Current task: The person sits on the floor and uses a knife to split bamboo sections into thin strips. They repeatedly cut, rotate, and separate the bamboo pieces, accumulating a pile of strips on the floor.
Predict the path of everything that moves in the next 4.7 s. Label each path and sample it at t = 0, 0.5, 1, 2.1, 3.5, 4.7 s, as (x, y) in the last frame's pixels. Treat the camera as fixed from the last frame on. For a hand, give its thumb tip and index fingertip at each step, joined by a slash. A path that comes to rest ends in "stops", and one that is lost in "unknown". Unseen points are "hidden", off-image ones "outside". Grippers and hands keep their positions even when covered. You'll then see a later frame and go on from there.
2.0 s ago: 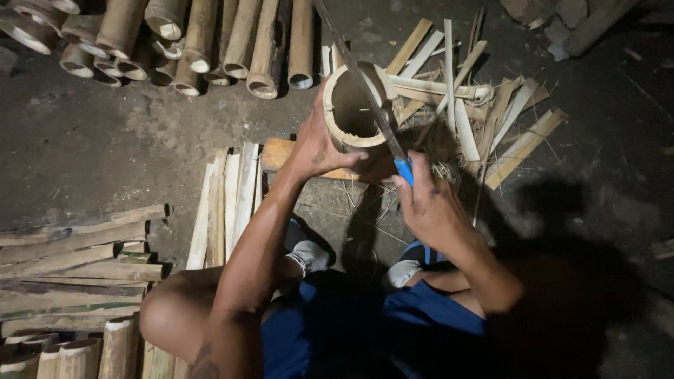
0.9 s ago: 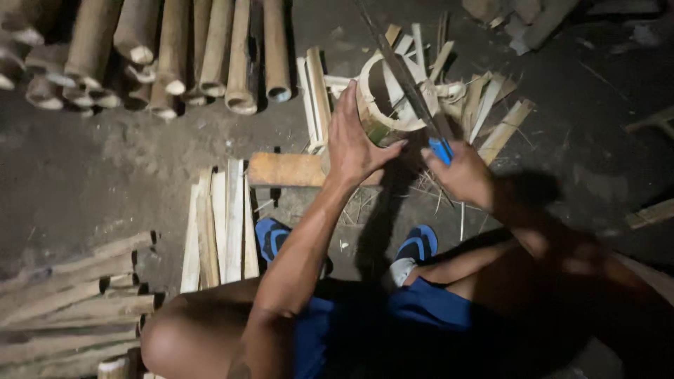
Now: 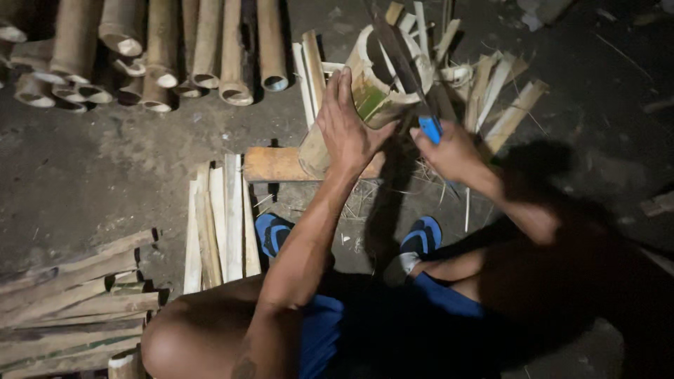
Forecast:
wide hollow bamboo section: (371, 93) (372, 95) (316, 92) (323, 77) (316, 75) (337, 97)
blue-handled machete: (406, 76) (382, 87) (358, 93) (352, 69) (343, 61) (365, 117)
left hand: (392, 122)/(341, 72) (393, 136)/(335, 79) (320, 138)/(292, 72) (335, 123)/(268, 57) (341, 118)/(270, 71) (372, 144)/(298, 105)
right hand: (410, 133)/(421, 142) (399, 158)/(409, 157) (385, 160)/(389, 136) (373, 123)/(379, 109) (372, 120)/(373, 101) (370, 179)/(370, 164)

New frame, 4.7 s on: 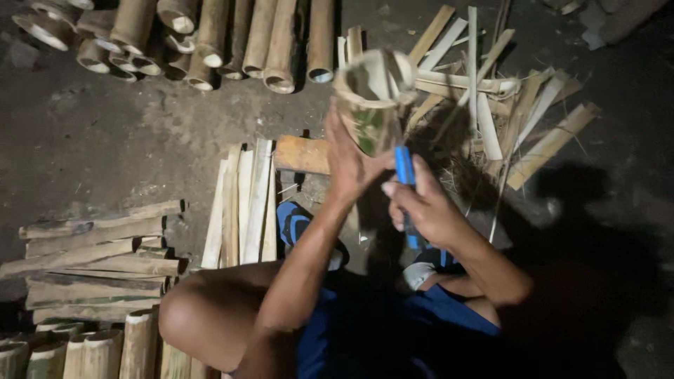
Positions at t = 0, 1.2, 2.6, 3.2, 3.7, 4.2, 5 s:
wide hollow bamboo section: (372, 105) (366, 116) (374, 105) (419, 88) (371, 105) (373, 101) (366, 100)
blue-handled machete: (398, 132) (397, 115) (397, 105) (453, 92) (436, 106) (392, 111) (377, 89)
left hand: (400, 158)/(331, 109) (374, 156)/(326, 84) (378, 145)/(331, 70) (430, 126)/(376, 59) (366, 152)/(325, 67) (382, 158)/(332, 65) (378, 141)/(326, 66)
right hand: (393, 195)/(396, 180) (428, 191)/(433, 159) (404, 175)/(410, 177) (451, 152)/(457, 157) (449, 182)/(459, 155) (417, 178)/(427, 155) (401, 155)/(408, 141)

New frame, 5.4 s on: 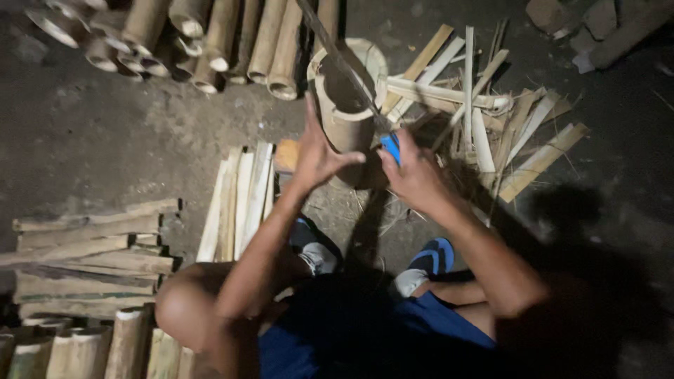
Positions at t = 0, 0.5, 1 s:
wide hollow bamboo section: (350, 103) (386, 84) (358, 90)
blue-handled machete: (360, 89) (416, 71) (398, 127)
left hand: (370, 153)/(301, 76) (397, 131)/(344, 75) (376, 133)/(311, 79)
right hand: (381, 152)/(393, 134) (446, 134)/(448, 130) (390, 173)/(402, 167)

